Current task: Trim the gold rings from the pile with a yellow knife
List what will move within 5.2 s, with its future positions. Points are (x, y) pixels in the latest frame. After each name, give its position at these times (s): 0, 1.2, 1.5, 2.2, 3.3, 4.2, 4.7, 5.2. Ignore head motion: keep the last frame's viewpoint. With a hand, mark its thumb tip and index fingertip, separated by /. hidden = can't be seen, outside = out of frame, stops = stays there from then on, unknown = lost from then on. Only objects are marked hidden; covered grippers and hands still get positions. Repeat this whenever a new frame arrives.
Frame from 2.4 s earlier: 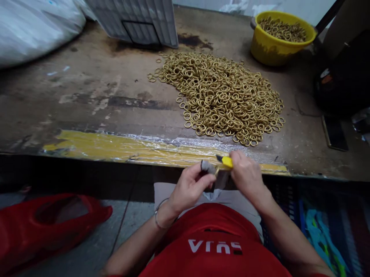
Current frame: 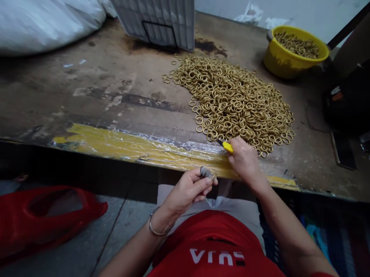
yellow utility knife: (228, 147) (222, 169) (221, 164) (233, 147) (223, 151) (233, 164) (226, 175) (237, 146)
gold ring: hidden hidden hidden (212, 152) (210, 175) hidden hidden hidden
gold ring: hidden hidden hidden hidden hidden (215, 163) (221, 166) (220, 177)
left hand: (215, 180)/(213, 184) (216, 168)/(211, 171) (213, 169)/(206, 174) (201, 157)/(202, 163) (211, 178)/(205, 185) (217, 169)/(217, 168) (221, 172)/(216, 178) (221, 179)/(217, 179)
right hand: (233, 149)/(229, 148) (230, 170)/(219, 165) (228, 162)/(222, 162) (216, 148)/(215, 152) (231, 154)/(226, 154) (219, 156)/(222, 163) (232, 171)/(226, 171) (243, 148)/(239, 147)

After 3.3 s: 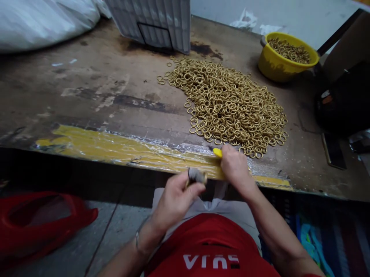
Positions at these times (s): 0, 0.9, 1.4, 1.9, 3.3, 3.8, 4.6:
yellow utility knife: (218, 153) (228, 166) (222, 177) (232, 148) (227, 180) (238, 162) (244, 167)
gold ring: hidden (210, 166) (216, 169) (214, 180) hidden hidden hidden
gold ring: hidden hidden hidden hidden (219, 171) (219, 182) hidden
left hand: (206, 182)/(200, 189) (211, 172)/(212, 170) (215, 175)/(211, 181) (215, 182)/(212, 182) (217, 174)/(214, 178) (215, 187)/(212, 195) (217, 181)/(216, 176)
right hand: (226, 156)/(221, 156) (214, 158)/(217, 166) (227, 173)/(221, 173) (239, 150)/(234, 149) (228, 179)/(224, 176) (244, 167)/(242, 168) (231, 158)/(232, 164)

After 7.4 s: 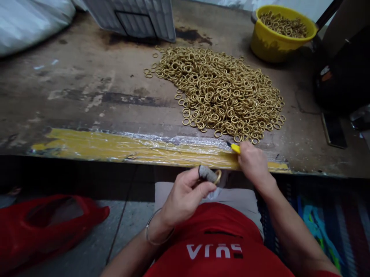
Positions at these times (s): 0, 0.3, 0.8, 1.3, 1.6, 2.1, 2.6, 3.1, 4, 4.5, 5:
yellow utility knife: (236, 148) (239, 133) (241, 136) (253, 147) (249, 157) (228, 168) (234, 149) (225, 142) (224, 166) (226, 130) (241, 131)
gold ring: hidden hidden (238, 140) (238, 141) (224, 165) (221, 162) (218, 169) hidden hidden hidden hidden
gold ring: hidden hidden hidden hidden hidden hidden hidden (213, 142) (220, 159) (211, 171) hidden
left hand: (215, 178)/(211, 182) (207, 167)/(205, 170) (214, 164)/(211, 170) (218, 162)/(215, 166) (221, 165)/(222, 171) (220, 166)/(216, 168) (218, 178)/(212, 182) (198, 157)/(201, 159) (216, 168)/(213, 171) (210, 172)/(208, 171) (212, 160)/(210, 166)
right hand: (240, 155)/(235, 154) (234, 136)/(237, 135) (240, 138)/(240, 140) (240, 146)/(239, 142) (228, 161)/(230, 156) (233, 168)/(224, 164) (238, 151)/(231, 146) (215, 144)/(217, 149) (231, 159)/(226, 160) (230, 131)/(227, 128) (231, 132)/(232, 138)

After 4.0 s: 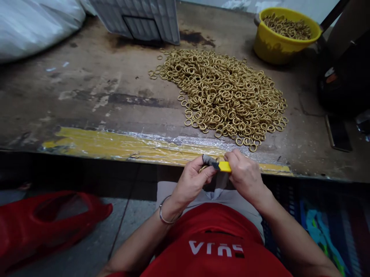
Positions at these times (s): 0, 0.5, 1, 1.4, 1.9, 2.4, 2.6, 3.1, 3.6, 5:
yellow utility knife: (225, 166) (227, 130) (242, 132) (238, 140) (238, 139) (232, 146) (232, 144) (233, 142) (230, 141) (220, 133)
gold ring: (220, 159) (211, 171) hidden hidden hidden hidden hidden hidden hidden hidden
tangled bunch of gold rings: hidden hidden (226, 140) (222, 148) (222, 144) (214, 143) (212, 141) (213, 141) (211, 140) (201, 139)
left hand: (216, 169)/(214, 171) (210, 173)/(208, 171) (213, 160)/(210, 167) (221, 148)/(217, 152) (220, 146)/(217, 152) (212, 138)/(209, 145) (209, 138)/(209, 143) (211, 141)/(207, 146) (211, 140)/(208, 142) (200, 135)/(201, 140)
right hand: (232, 160)/(227, 160) (231, 132)/(228, 128) (231, 133)/(233, 139) (224, 139)/(227, 145) (224, 137)/(229, 143) (215, 149)/(217, 143) (216, 147)/(217, 142) (215, 144)/(218, 144) (217, 142)/(216, 143) (206, 136)/(208, 141)

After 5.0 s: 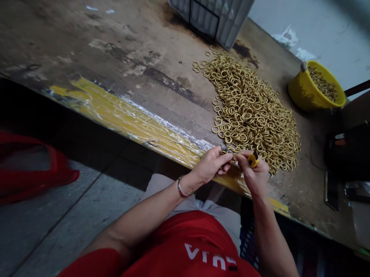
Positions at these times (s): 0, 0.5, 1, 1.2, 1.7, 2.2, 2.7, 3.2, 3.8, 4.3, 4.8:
yellow utility knife: (253, 160) (254, 158) (252, 158) (251, 157) (251, 152) (248, 156) (251, 156) (259, 161) (268, 175) (263, 178) (264, 174)
tangled bunch of gold rings: (231, 156) (228, 156) (227, 151) (226, 152) (230, 151) (231, 152) (231, 152) (235, 157) (248, 167) (250, 173) (234, 180)
left hand: (236, 155)/(230, 157) (237, 162)/(230, 162) (233, 155)/(228, 156) (232, 155)/(227, 155) (234, 153)/(228, 152) (237, 154)/(230, 154) (235, 153)/(230, 153) (228, 156)/(218, 163) (258, 172)/(243, 166) (253, 182)/(250, 183) (250, 174)/(235, 174)
right hand: (238, 156)/(236, 161) (239, 157)/(236, 160) (236, 154)/(237, 161) (237, 151)/(236, 158) (238, 144)/(239, 154) (235, 155)/(233, 154) (243, 146)/(238, 154) (254, 149)/(247, 152) (258, 166)/(248, 165) (259, 167)/(250, 173) (253, 170)/(248, 160)

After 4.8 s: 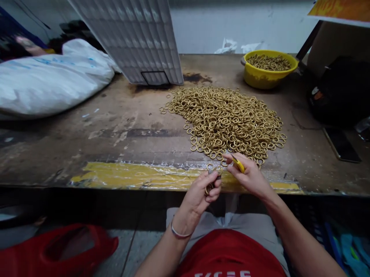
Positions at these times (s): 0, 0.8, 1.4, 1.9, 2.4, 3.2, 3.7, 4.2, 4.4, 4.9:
yellow utility knife: (239, 165) (238, 175) (227, 189) (213, 174) (226, 177) (236, 168) (231, 163) (235, 177) (227, 189) (231, 163)
gold ring: (210, 167) (210, 167) (210, 167) (208, 168) (207, 189) (224, 203) hidden hidden hidden hidden
gold ring: hidden hidden hidden hidden hidden hidden (218, 170) (219, 184) (220, 182) (227, 209)
left hand: (219, 172)/(215, 177) (228, 189)/(225, 188) (221, 190)/(219, 190) (201, 193)/(202, 200) (207, 189)/(210, 192) (224, 210)/(220, 213) (209, 185)/(212, 185) (218, 187)/(217, 189) (221, 188)/(217, 189) (226, 214)/(223, 216)
right hand: (227, 166)/(221, 160) (224, 178)/(221, 180) (235, 188)/(226, 187) (222, 174)/(214, 172) (214, 182)/(218, 188) (239, 171)/(235, 170) (218, 170)/(222, 174) (221, 179)/(226, 188) (232, 189)/(226, 188) (235, 164)/(231, 163)

